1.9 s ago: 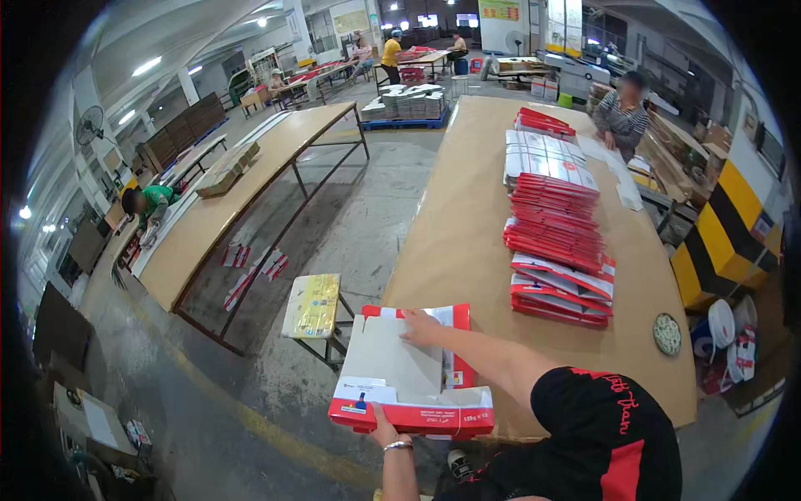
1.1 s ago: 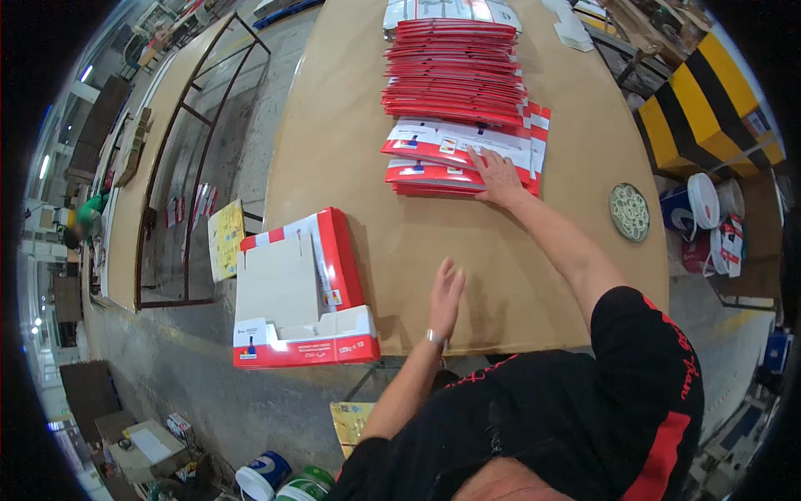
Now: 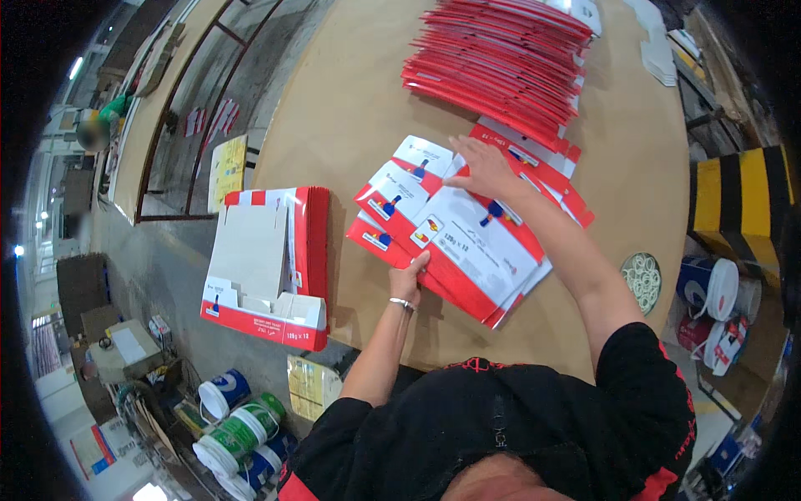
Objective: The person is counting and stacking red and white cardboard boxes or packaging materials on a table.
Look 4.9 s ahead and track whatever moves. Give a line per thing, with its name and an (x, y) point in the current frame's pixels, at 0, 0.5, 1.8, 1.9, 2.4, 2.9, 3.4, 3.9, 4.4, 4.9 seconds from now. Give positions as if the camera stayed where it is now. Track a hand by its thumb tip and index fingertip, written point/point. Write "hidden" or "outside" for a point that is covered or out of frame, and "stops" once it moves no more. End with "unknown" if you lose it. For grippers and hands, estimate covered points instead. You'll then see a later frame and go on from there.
bundle of flat red and white cartons: (451, 238) (453, 250) (468, 267) (456, 266) (466, 273) (455, 313) (428, 264) (452, 236) stops
left hand: (428, 254)/(417, 242) (414, 265)/(409, 253) (416, 252)/(414, 249) (402, 248)/(408, 246) (425, 248)/(408, 229) (431, 308)/(412, 242) (388, 201)/(386, 194) (406, 190)/(407, 200) (407, 196)/(403, 199) (406, 196)/(400, 201)
right hand: (445, 180)/(452, 136) (439, 152)/(443, 144) (458, 167)/(466, 160) (428, 189)/(438, 181) (443, 204)/(460, 176) (465, 299)/(463, 241) (458, 201)/(469, 161) (501, 90)/(515, 62) (503, 101)/(507, 75) (513, 73)/(510, 67)

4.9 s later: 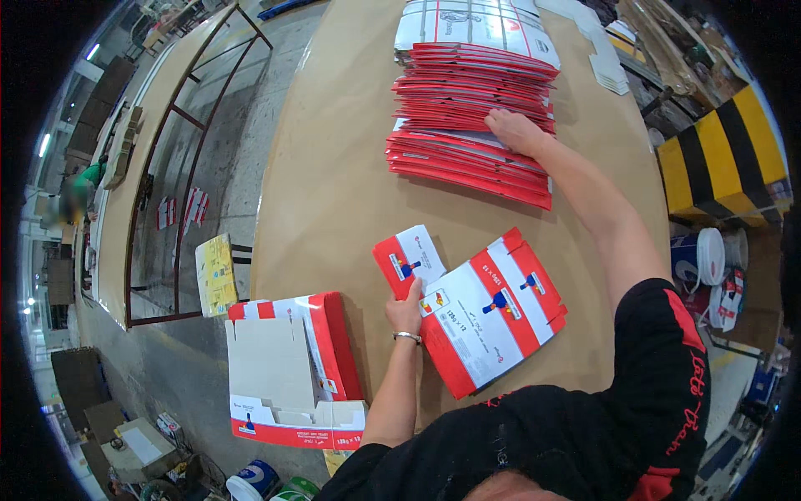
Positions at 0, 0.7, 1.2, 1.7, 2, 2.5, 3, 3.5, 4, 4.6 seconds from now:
bundle of flat red and white cartons: (476, 311) (468, 324) (487, 365) (501, 379) (507, 352) (508, 379) (504, 375) (502, 375) (495, 374) (498, 396)
left hand: (419, 279)/(411, 283) (415, 292)/(412, 302) (445, 357)/(422, 337) (487, 418)/(448, 362) (482, 379)/(453, 329) (490, 371)/(468, 337) (492, 366)/(472, 335) (494, 370)/(481, 340) (494, 371)/(478, 344) (497, 388)/(462, 315)
right hand: (499, 131)/(495, 125) (497, 322)/(483, 293) (484, 368)/(496, 315) (505, 408)/(514, 364) (498, 387)/(509, 344) (512, 435)/(517, 440) (510, 433)/(522, 447) (506, 428)/(513, 415) (503, 427)/(511, 425) (481, 395)/(488, 362)

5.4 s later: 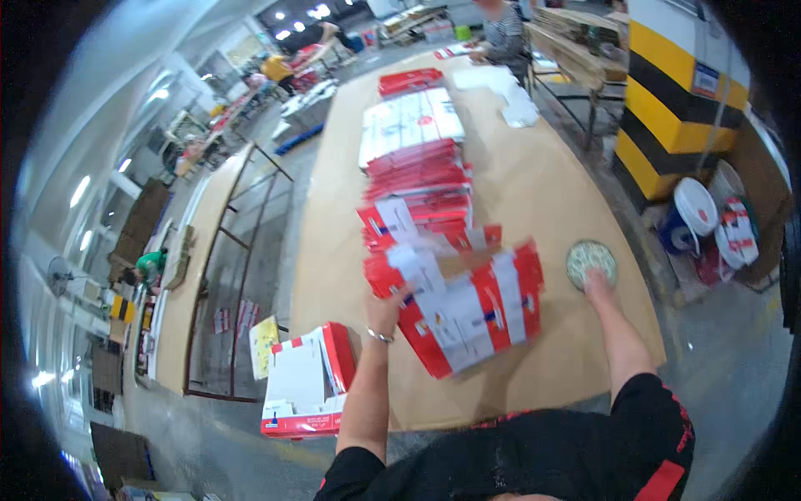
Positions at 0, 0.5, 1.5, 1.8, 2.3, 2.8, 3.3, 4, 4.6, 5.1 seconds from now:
bundle of flat red and white cartons: (463, 307) (476, 302) (483, 349) (468, 370) (473, 382) (473, 376) (475, 376) (477, 362) (477, 327) (507, 343)
rubber band: hidden hidden (534, 250) (434, 316) (428, 323) (401, 333) (444, 376) (458, 362) (409, 340) (453, 359)
left hand: (409, 286)/(396, 271) (420, 276)/(408, 264) (457, 336)/(435, 309) (459, 350)/(432, 320) (439, 364)/(407, 322) (385, 344)/(393, 342) (443, 398)/(444, 347) (447, 388)/(433, 342) (397, 332)/(403, 323) (441, 356)/(415, 348)
right hand: (586, 281)/(586, 271) (584, 260)/(587, 260) (529, 253)/(517, 213) (441, 356)/(410, 311) (439, 347)/(429, 331) (438, 367)/(430, 340) (439, 379)/(431, 346) (489, 348)/(493, 304) (433, 375)/(426, 319) (492, 399)/(475, 373)

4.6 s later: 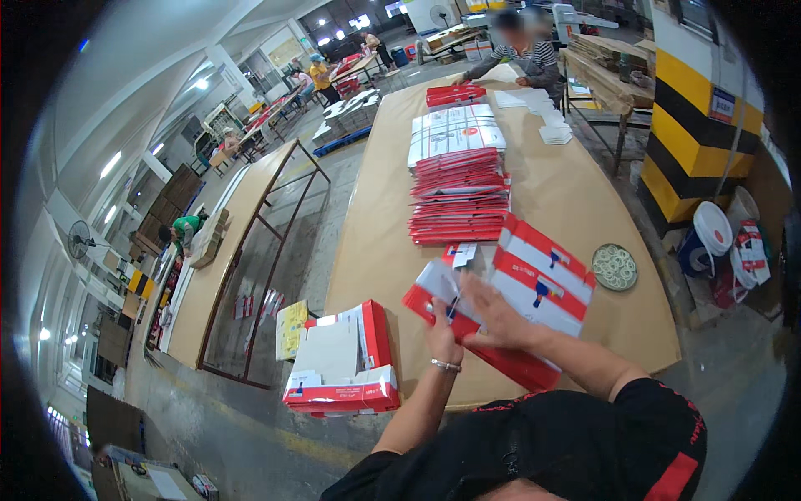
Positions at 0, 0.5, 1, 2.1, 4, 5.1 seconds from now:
bundle of flat red and white cartons: (513, 301) (532, 327) (529, 328) (523, 322) (429, 328) (329, 347)
rubber band: (451, 308) (483, 342) hidden hidden hidden (288, 313)
left hand: (439, 303)/(443, 298) (471, 339)/(448, 329) (505, 355)/(497, 335) (515, 353)/(496, 327) (427, 297)/(431, 285) (353, 403)/(353, 414)
right hand: (472, 340)/(471, 285) (516, 385)/(502, 356) (503, 392)/(497, 368) (527, 379)/(530, 354) (537, 258)/(511, 241) (315, 298)/(326, 301)

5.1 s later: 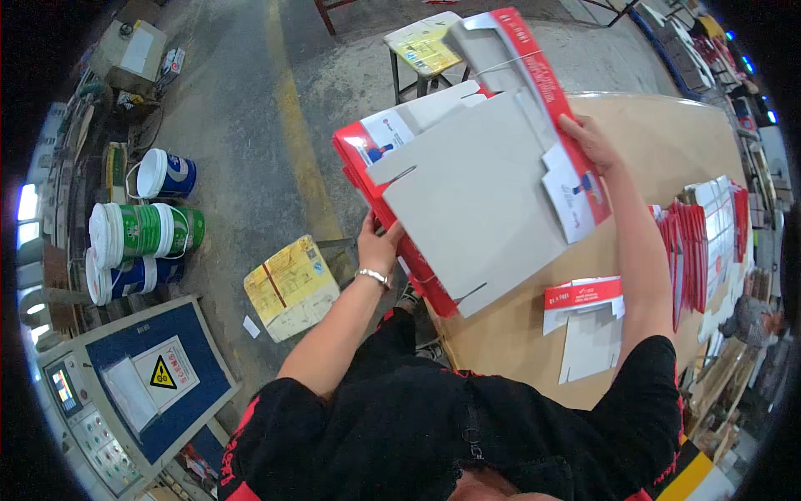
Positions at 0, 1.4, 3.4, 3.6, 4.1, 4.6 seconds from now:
bundle of flat red and white cartons: (494, 182) (467, 196) (484, 203) stops
single flat red and white carton: (586, 323) (586, 323) (605, 346) (613, 382) (517, 380) (504, 375)
bundle of flat red and white cartons: (667, 257) (667, 257) (660, 276) (670, 293) (586, 359) (562, 357)
left hand: (402, 219)/(381, 210) (367, 227)/(372, 224) (573, 323)/(590, 313) (605, 367)/(621, 377) (524, 336)/(532, 315) (544, 329)/(539, 316)
right hand: (556, 116)/(548, 124) (493, 146)/(502, 137) (659, 305)/(661, 300) (669, 330)/(673, 324) (552, 381)/(571, 361) (504, 371)/(538, 354)

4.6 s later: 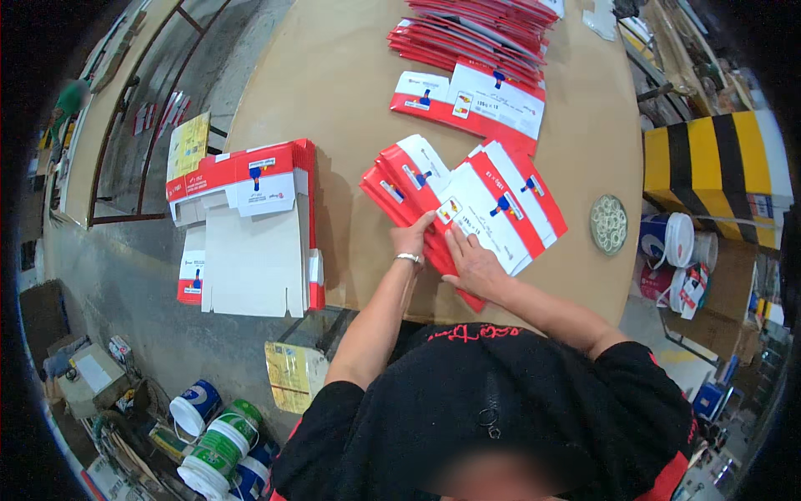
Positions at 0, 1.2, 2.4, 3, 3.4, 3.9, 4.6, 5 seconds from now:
bundle of flat red and white cartons: (469, 210) (446, 198) (468, 195) (470, 192) (459, 182) (486, 161) (478, 150) (490, 134)
left hand: (433, 211)/(424, 206) (409, 199)/(389, 194) (434, 202)/(420, 185) (409, 169)/(403, 167) (436, 184)/(417, 167) (450, 207)/(433, 152) (472, 185)/(423, 113) (467, 166)/(431, 110)
right hand: (449, 275)/(454, 231) (496, 142)/(481, 115) (596, 58)/(600, 49) (501, 124)/(502, 116) (464, 123)/(486, 95) (521, 216)/(508, 139) (494, 170)/(470, 128) (498, 167)/(501, 116)

